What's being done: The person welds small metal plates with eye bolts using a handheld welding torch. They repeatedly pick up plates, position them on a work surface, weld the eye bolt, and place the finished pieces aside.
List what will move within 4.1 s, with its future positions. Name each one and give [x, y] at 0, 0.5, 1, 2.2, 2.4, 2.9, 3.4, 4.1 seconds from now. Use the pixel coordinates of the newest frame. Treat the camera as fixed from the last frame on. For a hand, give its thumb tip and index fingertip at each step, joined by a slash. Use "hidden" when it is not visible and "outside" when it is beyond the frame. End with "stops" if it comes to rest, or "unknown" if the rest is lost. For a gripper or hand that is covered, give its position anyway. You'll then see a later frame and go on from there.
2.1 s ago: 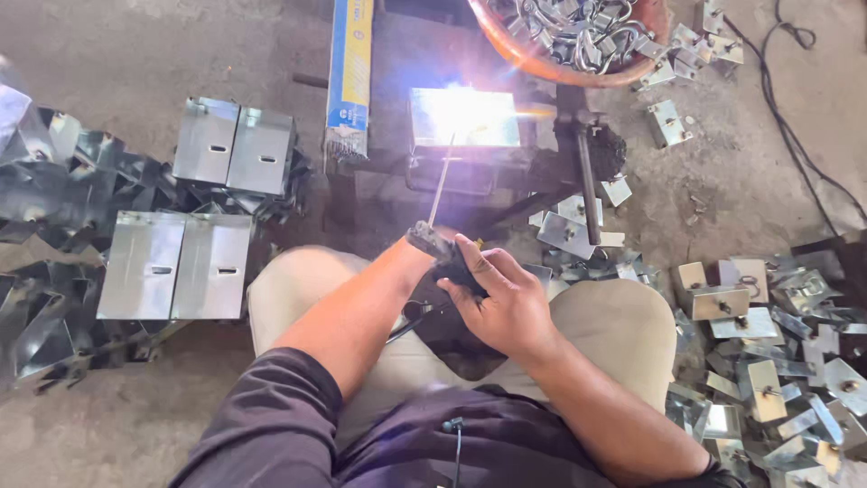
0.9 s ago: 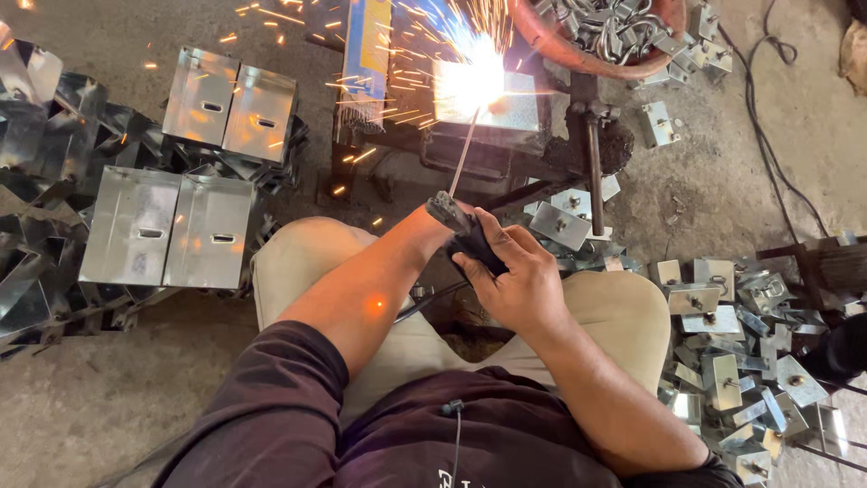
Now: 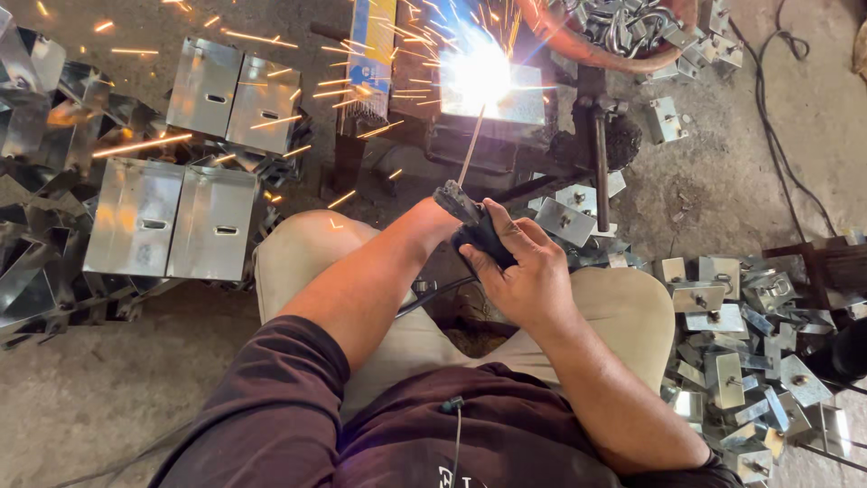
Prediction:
black welding electrode holder with rod: [478, 228] [728, 295] [602, 376] hidden hidden hidden hidden hidden
slotted shiny metal box plate: [492, 92] [492, 92] [466, 76] [704, 334] stops
slotted shiny metal box plate: [213, 224] [213, 224] hidden hidden hidden [212, 178] [307, 133] [494, 161]
right hand: [468, 248]/[489, 197] [785, 300]/[735, 283] [612, 368]/[596, 359] [689, 322]/[683, 322] [678, 277]/[676, 277] [632, 215]/[633, 212] [622, 192]/[623, 188] [537, 201]/[534, 201]

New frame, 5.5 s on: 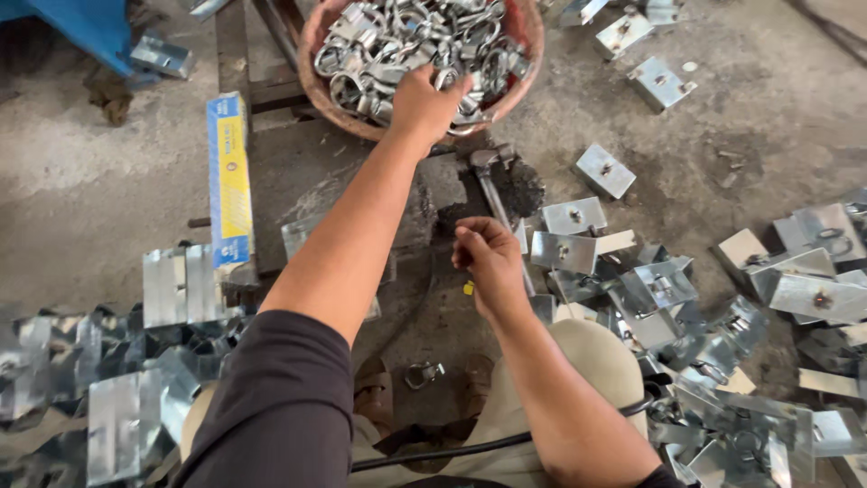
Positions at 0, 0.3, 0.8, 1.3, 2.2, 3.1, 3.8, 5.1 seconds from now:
slotted shiny metal box plate: [325, 251] [325, 251] [325, 251] [325, 251] [325, 251] [309, 299] [262, 263] [181, 291]
steel eye bolt ring: hidden [426, 50] [408, 162] [318, 243] [330, 242] [330, 262] [317, 220] [326, 198]
metal-handled hammer: [496, 203] [496, 203] [496, 203] [497, 200] [344, 321] [364, 296] [358, 309] [358, 309]
left hand: [470, 70]/[439, 68] [437, 38]/[425, 53] [393, 140]/[392, 150] [315, 220]/[306, 214] [330, 222]/[321, 215] [317, 240]/[304, 224] [319, 224]/[306, 200] [316, 195]/[315, 186]
right hand: [463, 229]/[460, 228] [466, 227]/[464, 225] [465, 229]/[462, 209] [498, 236]/[524, 199] [416, 339]/[422, 313] [471, 288]/[490, 269] [532, 251]/[544, 227] [541, 295]/[556, 282]

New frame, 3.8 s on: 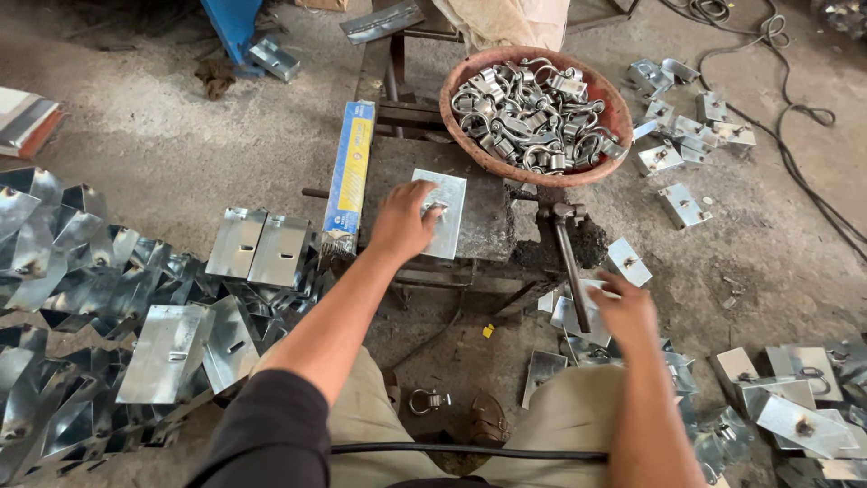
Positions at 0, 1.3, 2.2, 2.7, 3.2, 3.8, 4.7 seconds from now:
black welding electrode holder with rod: hidden [622, 320] [570, 314] [566, 307] [563, 275] [574, 312] [568, 311]
slotted shiny metal box plate: [436, 214] [462, 197] stops
steel eye bolt ring: [436, 209] [438, 196] [442, 199] [437, 200] [450, 166] [445, 198] [448, 197]
left hand: [438, 212]/[433, 190] [431, 191]/[434, 184] [426, 185]/[426, 183] [429, 199]/[427, 196] [436, 167]/[433, 159] [438, 192]/[437, 185] [440, 189]/[440, 187]
right hand: [591, 289]/[601, 273] [616, 312]/[627, 307] [538, 323]/[571, 300] [541, 312]/[568, 294] [535, 279]/[572, 260] [546, 308]/[581, 288] [533, 312]/[566, 288]

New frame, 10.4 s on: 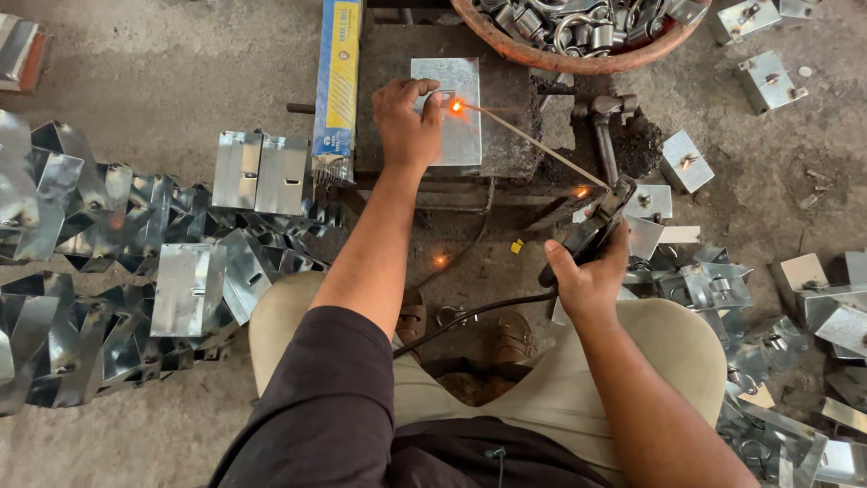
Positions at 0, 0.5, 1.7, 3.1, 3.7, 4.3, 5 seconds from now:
black welding electrode holder with rod: [588, 233] [584, 232] [616, 230] [639, 244] [623, 246] stops
slotted shiny metal box plate: [446, 113] [446, 113] [430, 120] [468, 143] [472, 137] stops
steel eye bolt ring: [447, 103] hidden [432, 115] [476, 142] hidden hidden hidden
left hand: [437, 97]/[434, 88] [436, 97]/[433, 90] [480, 180]/[400, 145] [410, 194]/[400, 113] [413, 192]/[410, 107] [415, 187]/[409, 106] [416, 183]/[407, 113]
right hand: [550, 243]/[588, 212] [548, 244]/[587, 213] [613, 225]/[630, 202] [606, 245]/[646, 209] [592, 252]/[626, 218] stops

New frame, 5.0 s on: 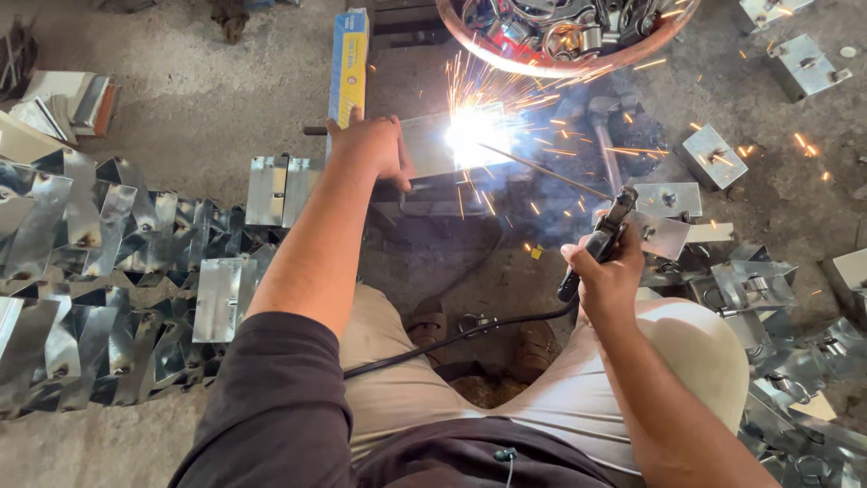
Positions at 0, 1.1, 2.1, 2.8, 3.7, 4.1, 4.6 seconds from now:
black welding electrode holder with rod: [600, 240] [433, 315] [415, 287] [418, 283] [702, 218] [768, 364] [738, 378]
slotted shiny metal box plate: [454, 144] [431, 144] [431, 144] [431, 144] [431, 144] [431, 144] [438, 117]
steel eye bolt ring: hidden [418, 143] [418, 143] [418, 143] [418, 143] [418, 143] [441, 107]
left hand: [402, 193]/[394, 130] [488, 299]/[495, 284] [494, 282]/[507, 272] [494, 280]/[503, 269] [484, 361]/[478, 338] [428, 203]/[392, 117] [438, 200]/[450, 139]
right hand: [569, 249]/[596, 218] [426, 333]/[429, 292] [415, 305]/[405, 264] [417, 301]/[410, 257] [766, 198]/[710, 185] [788, 350]/[755, 339] [752, 375]/[742, 402]

